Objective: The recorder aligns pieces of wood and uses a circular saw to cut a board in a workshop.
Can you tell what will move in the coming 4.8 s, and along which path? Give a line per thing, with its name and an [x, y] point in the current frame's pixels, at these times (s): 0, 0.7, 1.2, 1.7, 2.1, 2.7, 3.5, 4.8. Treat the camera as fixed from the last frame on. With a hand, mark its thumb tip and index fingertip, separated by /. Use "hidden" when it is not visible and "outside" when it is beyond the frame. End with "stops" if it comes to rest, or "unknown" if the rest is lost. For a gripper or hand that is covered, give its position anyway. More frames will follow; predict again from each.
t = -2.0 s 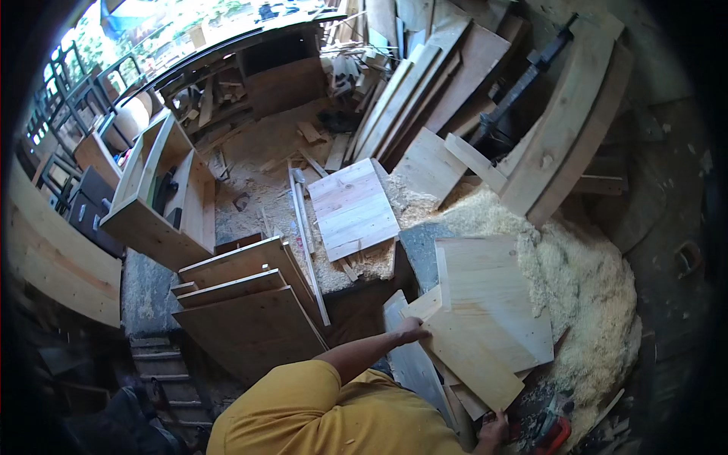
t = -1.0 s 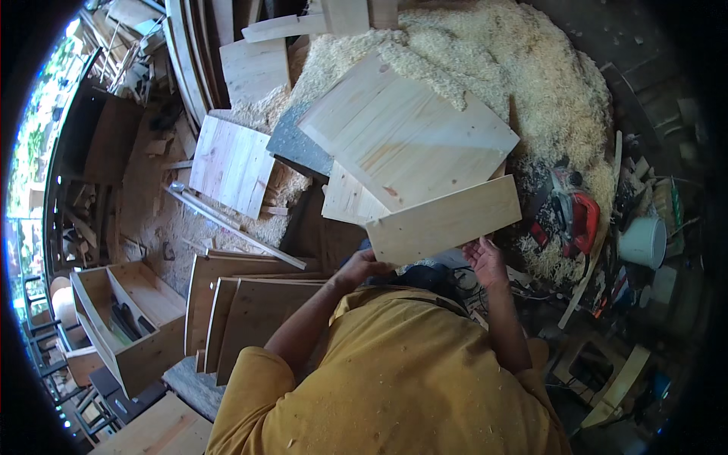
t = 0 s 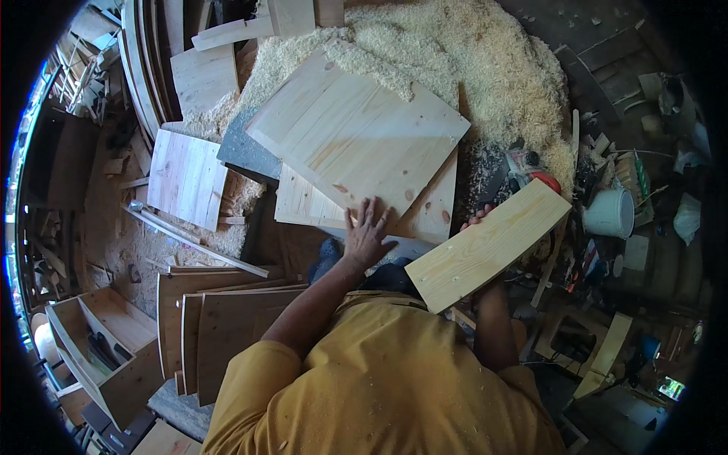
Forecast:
narrow wooden plank: [489, 245] [476, 218] [415, 207] [367, 197] [361, 193] [368, 199] [367, 197] [355, 201]
large pale wooden panel: [357, 134] [325, 145] [320, 138] stops
left hand: [392, 243]/[389, 210] [315, 250]/[301, 234] [351, 285]/[332, 243] [305, 249]/[305, 235] [299, 238]/[296, 229] [304, 237]/[303, 233] [304, 248]/[306, 243] [297, 252]/[293, 240]
right hand: [506, 224]/[490, 207] [485, 203]/[469, 191] [443, 189]/[408, 182] [398, 183]/[389, 196] [440, 160]/[440, 142] [433, 169]/[438, 166] [440, 165]/[438, 161] [433, 172]/[434, 169]

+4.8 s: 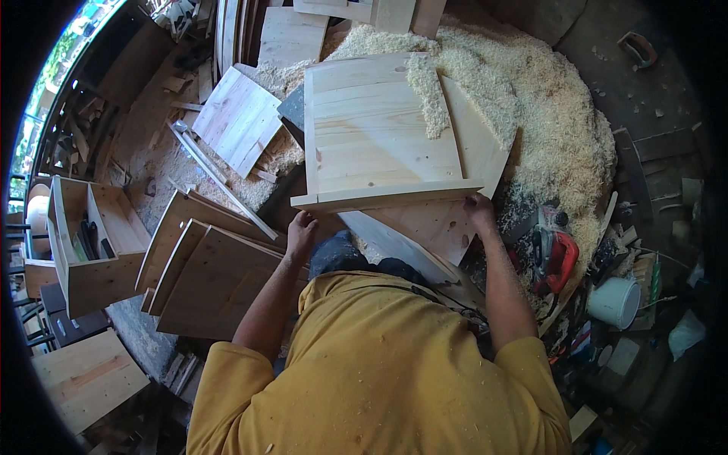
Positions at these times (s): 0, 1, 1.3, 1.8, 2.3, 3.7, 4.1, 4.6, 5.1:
narrow wooden plank: [387, 197] [385, 199] [387, 199] [387, 199] [391, 201] [372, 206] [383, 219] stops
large pale wooden panel: [379, 123] [379, 123] [379, 123] [379, 123] [379, 123] [367, 123] [400, 135] stops
left hand: [315, 221]/[316, 210] [315, 227]/[313, 214] [317, 227]/[316, 213] [316, 221]/[317, 217] [323, 220]/[319, 211] [302, 174]/[300, 177] [322, 165]/[318, 168] [306, 171]/[309, 178] [301, 222]/[303, 224]
right hand: [467, 198]/[468, 197] [463, 207]/[465, 200] [464, 208]/[465, 198] [462, 208]/[464, 196] [458, 204]/[464, 183] [437, 213]/[444, 196] [442, 239]/[455, 223] [446, 245]/[459, 225] [448, 247]/[455, 232]

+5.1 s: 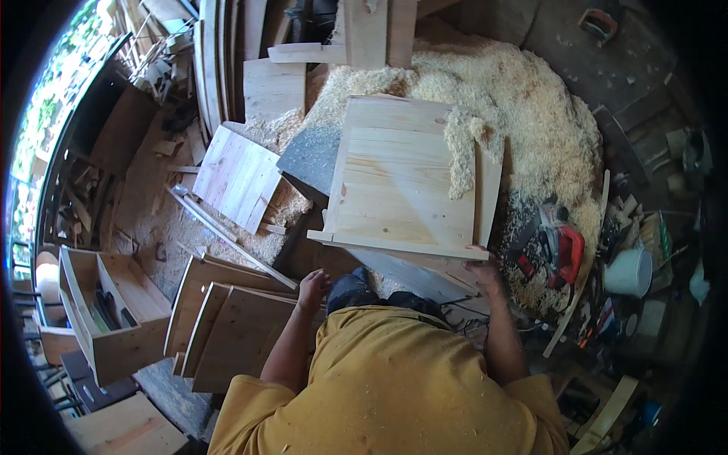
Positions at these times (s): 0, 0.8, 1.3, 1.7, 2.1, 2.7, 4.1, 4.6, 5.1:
narrow wooden plank: [398, 248] [397, 247] [396, 247] [395, 247] [386, 242] [383, 238] [392, 245] [379, 235] [379, 235]
left hand: [320, 271]/[322, 272] [329, 249]/[328, 246] [334, 249]/[333, 246] [332, 249]/[332, 244] [319, 237]/[320, 235] [310, 233]/[307, 225] [304, 244]/[298, 232] [331, 342]/[326, 337] [347, 333]/[342, 326]
right hand: [462, 266]/[466, 250] [465, 265]/[467, 248] [464, 265]/[466, 250] [462, 263]/[465, 250] [444, 262]/[449, 249] [433, 259]/[440, 245] [448, 282]/[466, 268] [463, 358]/[464, 352] [467, 342]/[466, 340]

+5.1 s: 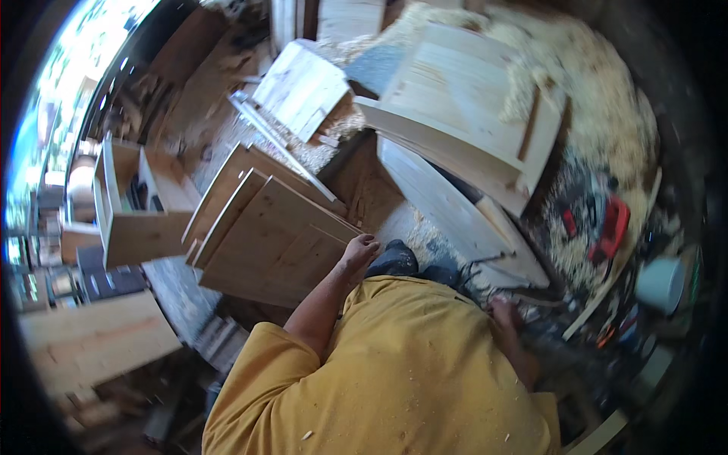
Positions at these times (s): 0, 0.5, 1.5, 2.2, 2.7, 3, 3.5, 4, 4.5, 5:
narrow wooden plank: [438, 139] [438, 139] [438, 139] [438, 139] [438, 139] [438, 139] [438, 139] [429, 135] [422, 129] [439, 153]
left hand: [376, 244]/[373, 238] [337, 293]/[336, 293] [364, 301]/[363, 301] [362, 292]/[360, 291] [363, 281]/[360, 280] [364, 280]/[361, 278] [366, 281]/[363, 279] [369, 281]/[366, 280] [342, 217]/[343, 216] [340, 129]/[344, 132]
right hand: [490, 300]/[490, 298] [467, 231]/[469, 227] [479, 234]/[479, 226] [478, 224]/[477, 218] [480, 226]/[479, 220] [471, 223]/[469, 212] [492, 167]/[491, 137] [491, 160]/[495, 144] [480, 155]/[485, 148] [493, 172]/[498, 163]

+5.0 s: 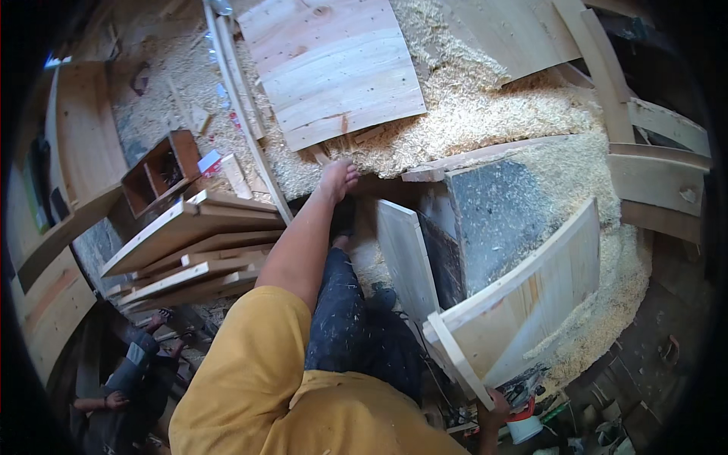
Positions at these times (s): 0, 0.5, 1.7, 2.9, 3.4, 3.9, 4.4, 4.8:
narrow wooden plank: [457, 358] [456, 370] [494, 365] [506, 401] [501, 392] [497, 394] [479, 414] [457, 426]
pinkish knotty wooden panel: [332, 66] [334, 75] [334, 270] outside outside [595, 418] [560, 314] [513, 267]
left hand: [352, 160]/[354, 163] [325, 124]/[331, 124] [250, 224]/[263, 215] outside outside unknown
right hand: [479, 396]/[488, 391] [471, 404]/[482, 397] [483, 405]/[492, 401] [474, 424]/[476, 421] [467, 417]/[467, 414] [463, 416]/[465, 413] [445, 432]/[445, 429] [422, 447]/[424, 445]

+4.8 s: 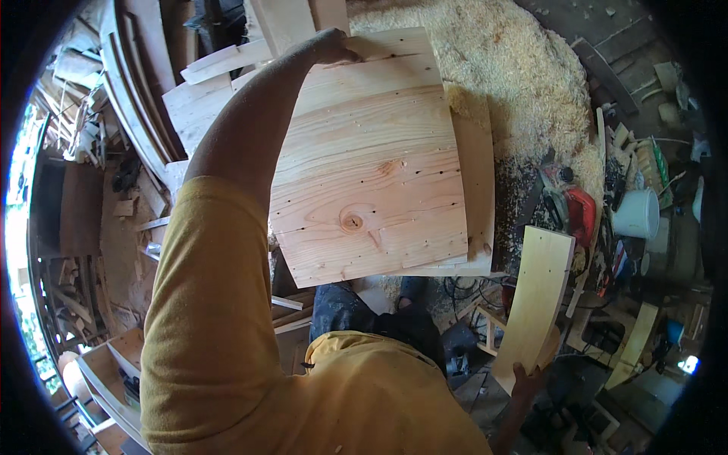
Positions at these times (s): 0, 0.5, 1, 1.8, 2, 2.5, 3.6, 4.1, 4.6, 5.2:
narrow wooden plank: [533, 307] [517, 277] [410, 218] [364, 261] [376, 252] [375, 254] [376, 257] [378, 254] [389, 253] [392, 251]
pinkish knotty wooden panel: [370, 165] [370, 176] [358, 179] [360, 169] stops
left hand: [362, 63]/[347, 52] [368, 207]/[365, 175] [326, 280]/[292, 265] [297, 273]/[293, 267] [298, 271]/[295, 266] [298, 272]/[294, 265] [305, 278]/[299, 273] [302, 278]/[298, 271] [312, 281]/[302, 266] [317, 284]/[300, 267]
right hand: [518, 363]/[529, 357] [514, 342]/[527, 338] [487, 250]/[491, 237] [465, 244]/[459, 224] [479, 231]/[474, 227] [484, 227]/[468, 225] [486, 227]/[469, 233] [476, 242]/[472, 222] [476, 242]/[472, 231] [478, 240]/[475, 229]

